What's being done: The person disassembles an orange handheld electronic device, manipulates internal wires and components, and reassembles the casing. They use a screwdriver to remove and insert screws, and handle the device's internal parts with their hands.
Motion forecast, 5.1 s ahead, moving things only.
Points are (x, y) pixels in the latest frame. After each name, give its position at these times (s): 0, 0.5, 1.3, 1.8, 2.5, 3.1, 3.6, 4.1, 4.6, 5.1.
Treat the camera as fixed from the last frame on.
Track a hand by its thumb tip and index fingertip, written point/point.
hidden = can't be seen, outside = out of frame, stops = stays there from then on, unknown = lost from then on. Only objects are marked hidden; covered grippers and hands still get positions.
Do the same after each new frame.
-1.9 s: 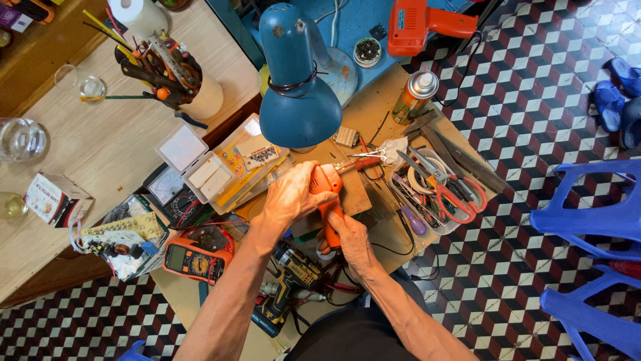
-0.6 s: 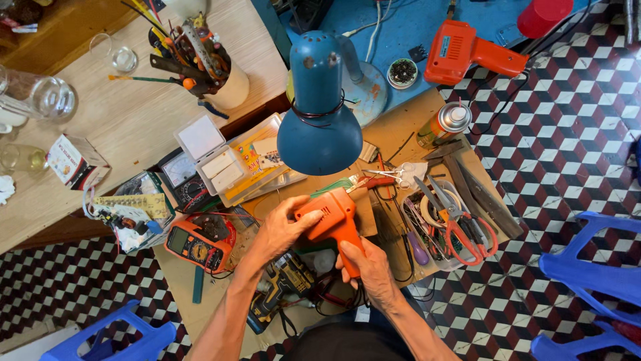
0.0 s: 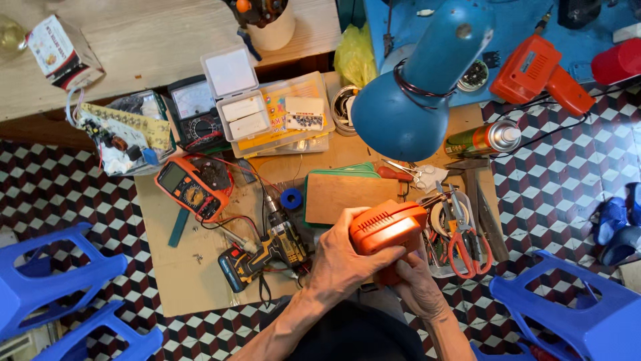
orange soldering gun: (391, 231) (393, 235) (357, 239) (346, 229) (351, 226) (364, 215) (386, 218) (411, 239) (403, 238) (361, 215)
orange casing half: (391, 239) (393, 245) (357, 248) (339, 233) (344, 228) (362, 217) (388, 223) (417, 248) (408, 248) (361, 215)
left hand: (399, 252)/(370, 209) (393, 266)/(365, 210) (347, 260)/(344, 212) (312, 181)/(342, 201) (312, 179)/(343, 199) (349, 162)/(359, 195) (381, 228)/(366, 211) (407, 252)/(370, 219) (398, 256)/(365, 221) (352, 207)/(335, 195)
right hand: (402, 260)/(386, 249) (397, 264)/(389, 243) (383, 268)/(378, 251) (361, 261)/(365, 240) (367, 258)/(366, 248) (384, 239)/(379, 251) (413, 255)/(398, 255) (435, 253)/(402, 242) (417, 256)/(398, 241) (372, 243)/(362, 240)

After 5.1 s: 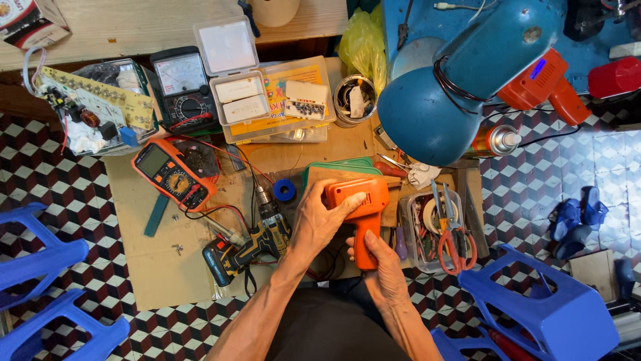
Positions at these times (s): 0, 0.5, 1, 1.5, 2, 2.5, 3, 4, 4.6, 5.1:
orange soldering gun: (363, 207) (363, 204) (363, 212) (360, 208) (355, 207) (356, 200) (368, 204) (407, 221) (403, 228) (392, 232)
orange casing half: (363, 207) (363, 205) (363, 212) (360, 208) (355, 207) (356, 200) (368, 204) (413, 231) (409, 237) (396, 243)
left hand: (358, 199)/(336, 184) (349, 188)/(337, 177) (349, 188)/(337, 176) (344, 196)/(336, 178) (343, 194)/(333, 178) (346, 188)/(337, 175) (346, 194)/(338, 179) (417, 251)/(383, 202) (413, 262)/(380, 210) (398, 268)/(370, 219)
right hand: (372, 235)/(359, 230) (370, 230)/(356, 228) (351, 150)/(365, 170) (347, 152)/(357, 159) (349, 144)/(366, 167) (361, 130)/(361, 134) (386, 208)/(365, 216) (434, 229)/(415, 214) (429, 238)/(410, 220) (425, 244)/(401, 205)

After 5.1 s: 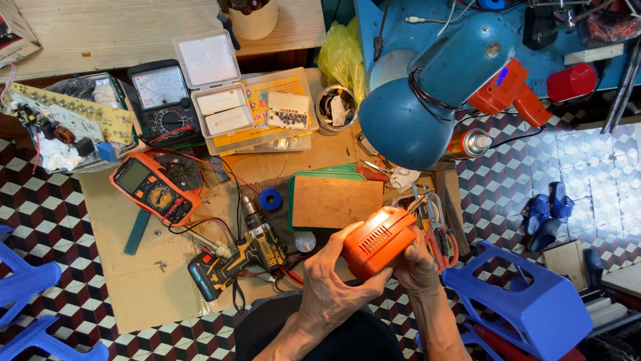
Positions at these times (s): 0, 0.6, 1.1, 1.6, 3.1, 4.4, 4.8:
orange soldering gun: (380, 239) (363, 223) (358, 223) (356, 222) (365, 226) (345, 248) (348, 245)
orange casing half: (385, 249) (363, 225) (358, 224) (356, 223) (363, 226) (345, 249) (348, 246)
left hand: (388, 274)/(359, 228) (344, 219)/(343, 202) (329, 207)/(338, 199) (328, 205)/(338, 197) (343, 223)/(341, 207) (321, 257)/(319, 240) (327, 252)/(324, 240)
right hand: (411, 249)/(386, 211) (370, 206)/(361, 195) (360, 198)/(356, 197) (359, 201)/(359, 197) (412, 208)/(382, 221) (390, 277)/(375, 271) (400, 284)/(385, 279)

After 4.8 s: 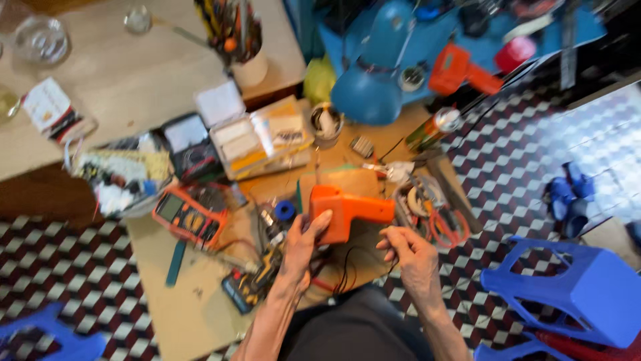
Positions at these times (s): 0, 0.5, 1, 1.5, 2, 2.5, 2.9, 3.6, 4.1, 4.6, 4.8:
orange soldering gun: (344, 211) (348, 200) (355, 217) (305, 272) (250, 344) (252, 352) (251, 351) (250, 350) (251, 349) (250, 348) (241, 353)
orange casing half: (344, 212) (348, 200) (355, 217) (306, 272) (250, 345) (253, 352) (252, 351) (251, 350) (252, 350) (251, 349) (242, 353)
left hand: (325, 215)/(324, 215) (330, 204)/(327, 204) (338, 231)/(333, 225) (287, 299)/(288, 279) outside/(242, 356) outside outside outside outside outside outside
right hand: (392, 231)/(381, 234) (516, 82)/(507, 80) (416, 124)/(407, 141) (311, 198)/(308, 198) (203, 274)/(202, 270) (200, 264)/(200, 262) (207, 252)/(208, 245) (203, 273)/(193, 270) (204, 267)/(198, 268) (207, 261)/(202, 261) (207, 267)/(202, 263)

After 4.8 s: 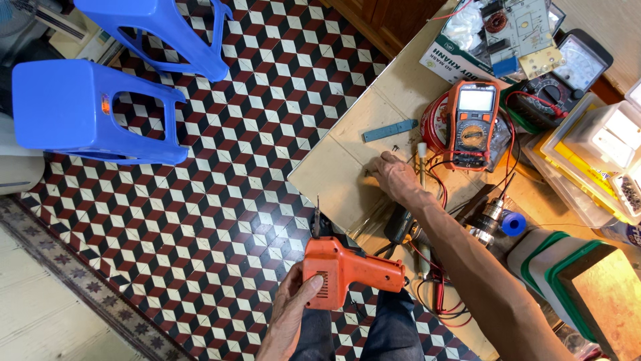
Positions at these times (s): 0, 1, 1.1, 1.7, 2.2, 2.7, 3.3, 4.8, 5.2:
orange soldering gun: (345, 272) outside outside (596, 335) (591, 346) (606, 353) (599, 360) outside (586, 356)
orange casing half: (345, 273) outside outside (594, 335) (589, 345) (604, 351) (597, 358) outside (582, 353)
small metal screw: (367, 171) (635, 357) outside (617, 345) outside outside outside outside outside
left hand: (317, 277)/(319, 266) (587, 344)/(564, 312) (602, 348)/(573, 318) (604, 316)/(572, 297) (607, 333)/(563, 306) (617, 349)/(569, 314) (621, 352)/(568, 314) outside/(579, 325) (630, 337)/(567, 313)
right hand: (371, 175)/(371, 167) (620, 345)/(603, 342) (622, 350)/(604, 348) (601, 343)/(584, 332) outside outside/(638, 356) outside/(605, 350) outside/(613, 359) outside

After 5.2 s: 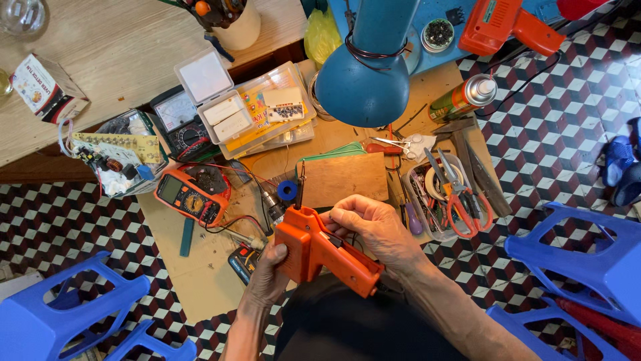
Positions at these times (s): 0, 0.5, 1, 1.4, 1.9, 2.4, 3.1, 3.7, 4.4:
orange soldering gun: (322, 248) (322, 254) (325, 230) (331, 210) (315, 203) (327, 194) (328, 190) (324, 189) (329, 194)
orange casing half: (316, 254) (314, 258) (319, 233) (328, 212) (315, 204) (326, 195) (326, 191) (322, 190) (311, 206)
small metal screw: (329, 215) (323, 212) (347, 175) (346, 174) (349, 178) (358, 174) stops
left hand: (284, 246)/(311, 222) (282, 249)/(313, 222) (290, 232)/(303, 210) (304, 215)/(306, 190) (290, 202)/(289, 185) (306, 194)/(302, 178) (311, 189)/(306, 174) (319, 194)/(297, 170) (312, 228)/(274, 186)
right hand: (339, 211)/(333, 218) (335, 209)/(330, 216) (352, 170)/(353, 169) (356, 236)/(365, 198) (351, 187)/(353, 174) (362, 179)/(366, 171) (347, 218)/(358, 192) (344, 220)/(357, 191) (339, 236)/(356, 208)

